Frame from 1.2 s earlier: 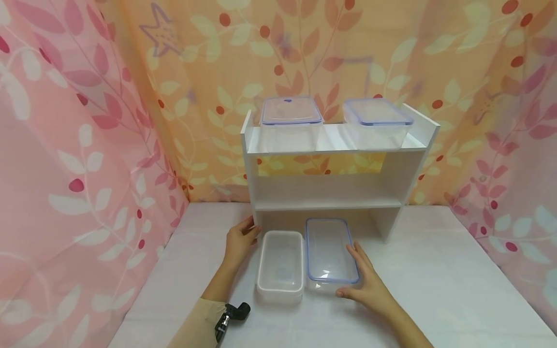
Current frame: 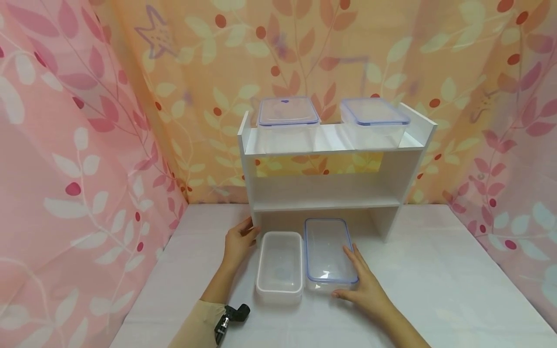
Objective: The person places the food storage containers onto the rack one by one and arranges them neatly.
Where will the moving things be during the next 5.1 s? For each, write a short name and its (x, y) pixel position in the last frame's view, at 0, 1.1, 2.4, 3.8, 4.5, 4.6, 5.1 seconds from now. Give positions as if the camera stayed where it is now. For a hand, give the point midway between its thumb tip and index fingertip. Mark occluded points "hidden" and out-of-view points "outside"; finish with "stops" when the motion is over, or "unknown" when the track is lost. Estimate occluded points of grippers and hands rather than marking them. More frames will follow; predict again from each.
clear rectangular container with blue-rimmed lid: (331, 255) (331, 255) (338, 256) (340, 256) (351, 252) (354, 250) (371, 236)
right hand: (338, 272) (339, 271) (350, 271) (357, 274) (371, 270) (375, 269) (395, 254)

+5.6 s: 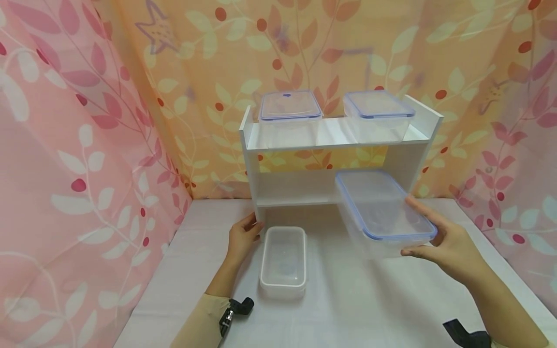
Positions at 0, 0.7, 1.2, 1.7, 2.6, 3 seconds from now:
clear rectangular container with blue-rimmed lid: (382, 212) (380, 189) (376, 180) (372, 175) (367, 171) (367, 171)
right hand: (407, 226) (403, 199) (397, 187) (391, 179) (384, 175) (383, 176)

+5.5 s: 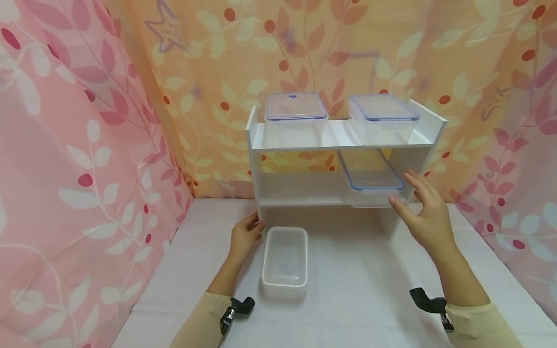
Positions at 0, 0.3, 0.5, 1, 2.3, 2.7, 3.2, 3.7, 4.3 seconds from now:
right hand: (397, 188) (393, 196) (387, 201) (353, 219) (299, 244) (294, 251) (289, 261) (287, 270) (288, 271)

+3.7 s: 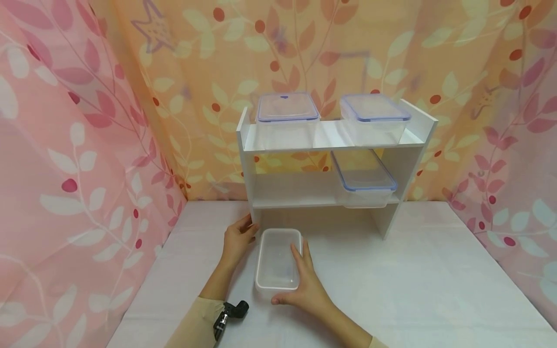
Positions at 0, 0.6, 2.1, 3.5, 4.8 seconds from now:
small clear container with white-rimmed lid: (278, 262) (279, 262) (278, 258) (291, 229) (289, 191)
right hand: (281, 272) (282, 274) (281, 269) (298, 239) (295, 195)

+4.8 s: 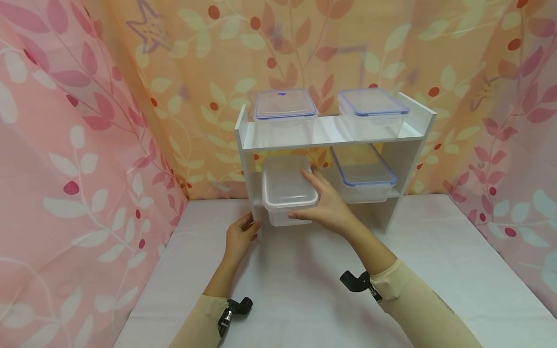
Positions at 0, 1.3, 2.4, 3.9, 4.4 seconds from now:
small clear container with white-rimmed lid: (289, 189) (287, 178) stops
right hand: (294, 192) (291, 177) (294, 174) (301, 180) (306, 189)

